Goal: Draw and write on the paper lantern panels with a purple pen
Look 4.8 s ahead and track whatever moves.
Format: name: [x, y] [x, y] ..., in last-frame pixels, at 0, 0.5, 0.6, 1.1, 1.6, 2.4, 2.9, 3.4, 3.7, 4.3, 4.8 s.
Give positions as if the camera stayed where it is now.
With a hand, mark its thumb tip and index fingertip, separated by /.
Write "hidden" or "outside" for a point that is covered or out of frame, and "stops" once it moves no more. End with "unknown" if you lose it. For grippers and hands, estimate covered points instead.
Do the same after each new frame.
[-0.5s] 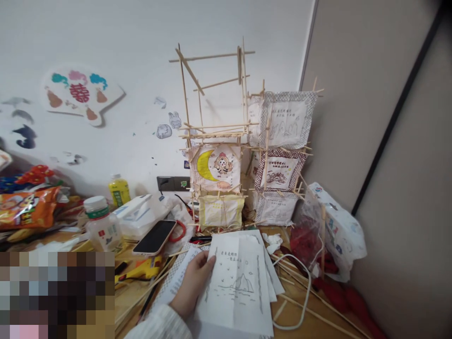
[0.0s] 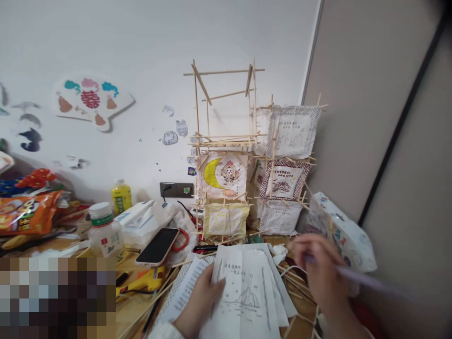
purple pen: [357, 277] [272, 258] [269, 260] [275, 260] [289, 281] [281, 272] [281, 272] [280, 272] [284, 277] [270, 260] [246, 280]
white paper sheets with mountain drawing: [244, 296] [243, 288] [242, 289] [241, 275] [236, 279] [238, 291] [237, 286] [236, 282] [245, 305] outside outside
left hand: [229, 274]/[226, 264] [223, 270]/[214, 265] [223, 269]/[219, 269] [222, 270]/[220, 265] [222, 267]/[221, 262] [223, 299]/[223, 286] unknown
right hand: [300, 240]/[288, 247] [264, 252]/[264, 252] [262, 253]/[260, 253] [264, 247]/[261, 235] [257, 256]/[256, 247] [259, 260]/[257, 248] unknown

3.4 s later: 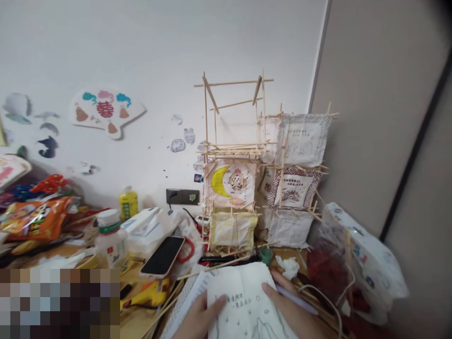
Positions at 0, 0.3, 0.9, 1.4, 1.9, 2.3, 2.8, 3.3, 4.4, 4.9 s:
purple pen: [294, 298] [298, 304] [283, 283] [256, 304] [255, 317] [252, 321] [252, 325] [252, 325] outside hidden
white paper sheets with mountain drawing: [244, 307] [255, 337] outside outside stops
left hand: [223, 298]/[224, 300] [225, 298]/[223, 307] [233, 316]/[237, 311] [227, 334]/[227, 335] outside/[226, 338] outside stops
right hand: [262, 290]/[260, 277] [269, 295]/[264, 278] [249, 273]/[246, 284] [224, 315]/[232, 323] [226, 332]/[240, 337] [228, 335]/outside [226, 337]/outside [227, 335]/outside outside unknown

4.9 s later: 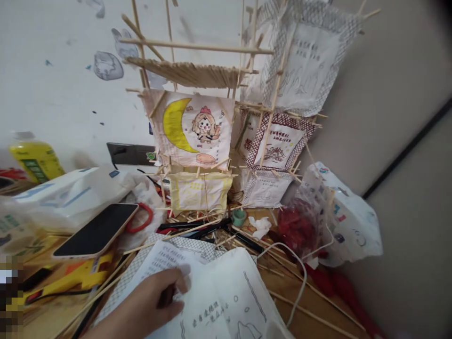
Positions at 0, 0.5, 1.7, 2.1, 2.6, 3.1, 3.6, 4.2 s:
left hand: [174, 306]/[181, 297] [178, 306]/[183, 295] [176, 316]/[183, 305] stops

